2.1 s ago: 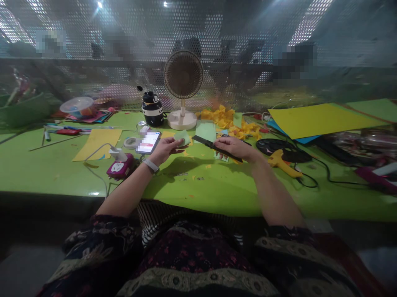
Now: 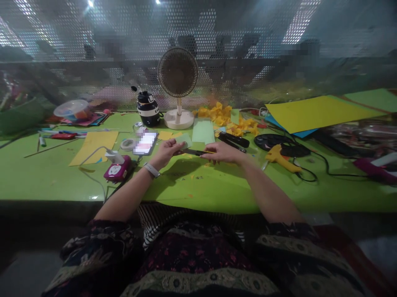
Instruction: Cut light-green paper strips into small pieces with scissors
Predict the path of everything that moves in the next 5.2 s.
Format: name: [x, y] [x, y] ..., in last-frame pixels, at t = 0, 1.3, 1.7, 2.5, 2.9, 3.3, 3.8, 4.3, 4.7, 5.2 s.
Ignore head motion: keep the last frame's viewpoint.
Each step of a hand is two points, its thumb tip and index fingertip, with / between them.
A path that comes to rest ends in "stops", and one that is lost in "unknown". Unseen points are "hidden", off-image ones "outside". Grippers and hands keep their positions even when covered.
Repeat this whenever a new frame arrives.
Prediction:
yellow and black utility knife: [201, 153] [202, 151] [204, 164] stops
small light-green paper piece: [184, 142] [186, 143] [183, 140] [217, 145] [220, 153] stops
left hand: [186, 143]/[180, 146] [188, 144]/[185, 144] [186, 143]/[183, 143] [193, 149]/[190, 150] [192, 150]/[191, 150] [192, 150]/[192, 151] stops
right hand: [200, 158]/[206, 159] [200, 156]/[206, 157] [197, 167]/[201, 167] [217, 143]/[224, 146] [212, 144]/[213, 140] [214, 141]/[210, 143] [208, 136]/[213, 140] [211, 138]/[214, 142] [208, 138]/[214, 139] [212, 136]/[215, 139]

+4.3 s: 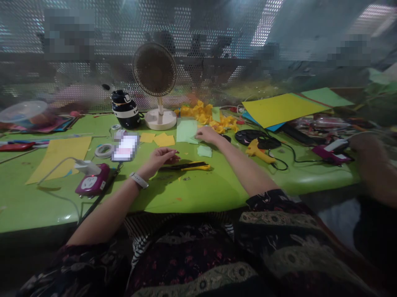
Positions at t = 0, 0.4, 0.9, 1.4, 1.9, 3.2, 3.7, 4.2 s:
light-green paper strip: hidden [187, 130] [188, 131] [189, 129] [174, 153] stops
left hand: [177, 152]/[178, 153] [178, 153]/[177, 154] [178, 152]/[178, 154] [177, 150]/[178, 153] [168, 140]/[170, 143] [180, 153]/[180, 153] [177, 149]/[178, 148] [179, 152]/[181, 152]
right hand: [195, 137]/[198, 141] [192, 137]/[198, 138] [196, 135]/[199, 138] [197, 129]/[197, 133] [174, 169]/[173, 170] [179, 142]/[182, 135] [180, 143]/[187, 148] [181, 144]/[175, 138]

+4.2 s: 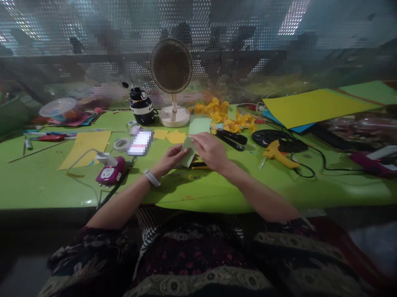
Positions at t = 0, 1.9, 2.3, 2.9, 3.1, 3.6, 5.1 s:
light-green paper strip: [188, 151] hidden [178, 137] [180, 140] [180, 139] [182, 134] [185, 136]

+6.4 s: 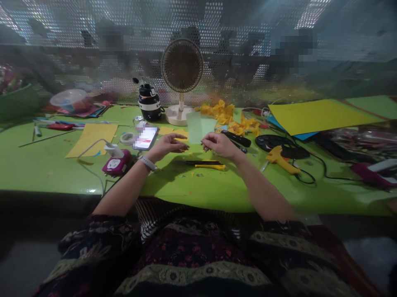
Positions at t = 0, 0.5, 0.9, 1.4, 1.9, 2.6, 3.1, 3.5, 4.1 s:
yellow and black utility knife: [205, 164] [205, 164] [200, 163] [209, 143] [205, 135] [206, 138] [204, 144] [204, 145] [204, 147]
light-green paper strip: [195, 129] [186, 138] [178, 132] [174, 128] [173, 128] [175, 129] [178, 132] stops
left hand: [186, 145]/[185, 139] [185, 137]/[185, 138] [181, 133]/[179, 133] [175, 128]/[172, 130] [175, 129]/[173, 130] [177, 130]/[174, 133] [181, 133]/[178, 136] stops
right hand: [200, 143]/[202, 145] [193, 152]/[195, 154] [196, 168]/[199, 163] [204, 144]/[207, 140] [210, 140]/[203, 133] [210, 142]/[203, 136] [206, 147]/[198, 141] [205, 149]/[197, 142] [204, 151]/[195, 145]

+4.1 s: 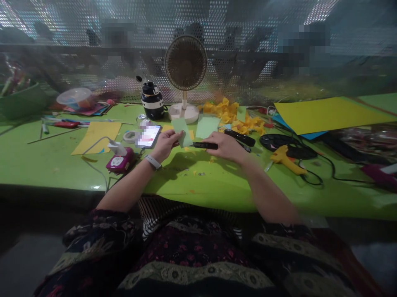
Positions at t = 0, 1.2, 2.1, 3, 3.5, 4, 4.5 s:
yellow and black utility knife: [207, 146] [204, 164] stops
light-green paper strip: [182, 133] [188, 139] [190, 144] [194, 137] stops
left hand: [186, 132]/[181, 136] [193, 142]/[187, 140] [192, 136]/[188, 141] [191, 136]/[193, 137] [196, 143]/[193, 143] stops
right hand: [206, 150]/[198, 143] [193, 146]/[199, 152] [195, 144]/[196, 145] [195, 141]/[198, 143] [195, 140]/[201, 144] stops

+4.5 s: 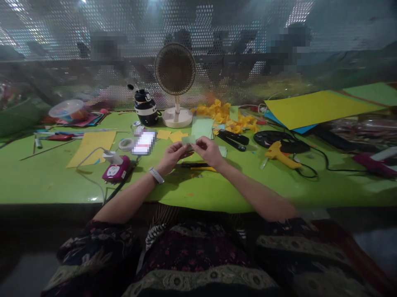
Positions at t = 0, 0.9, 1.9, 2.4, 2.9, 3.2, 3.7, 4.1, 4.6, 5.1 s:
yellow and black utility knife: [200, 167] [200, 167] [200, 167] [200, 167] [200, 167] [200, 167] [200, 167] [200, 167] [204, 166] [203, 137]
light-green paper strip: [189, 142] [190, 146] [184, 147] [192, 137] [189, 143] [188, 142] [196, 138] [183, 144] [175, 135] [172, 133]
left hand: [190, 145]/[189, 147] [195, 153]/[194, 156] [192, 155]/[191, 156] [185, 144]/[185, 148] [189, 150]/[185, 151] [189, 149]/[184, 150] [185, 146]/[184, 143] [184, 144]/[181, 139] [177, 136]/[171, 137] [175, 134]/[167, 137]
right hand: [188, 145]/[196, 147] [193, 140]/[195, 143] [190, 149]/[196, 155] [197, 140]/[201, 146] [195, 151]/[197, 154] [197, 150]/[199, 152] [198, 147]/[201, 149] [195, 160]/[192, 157] [199, 169]/[198, 165] [210, 144]/[209, 138]

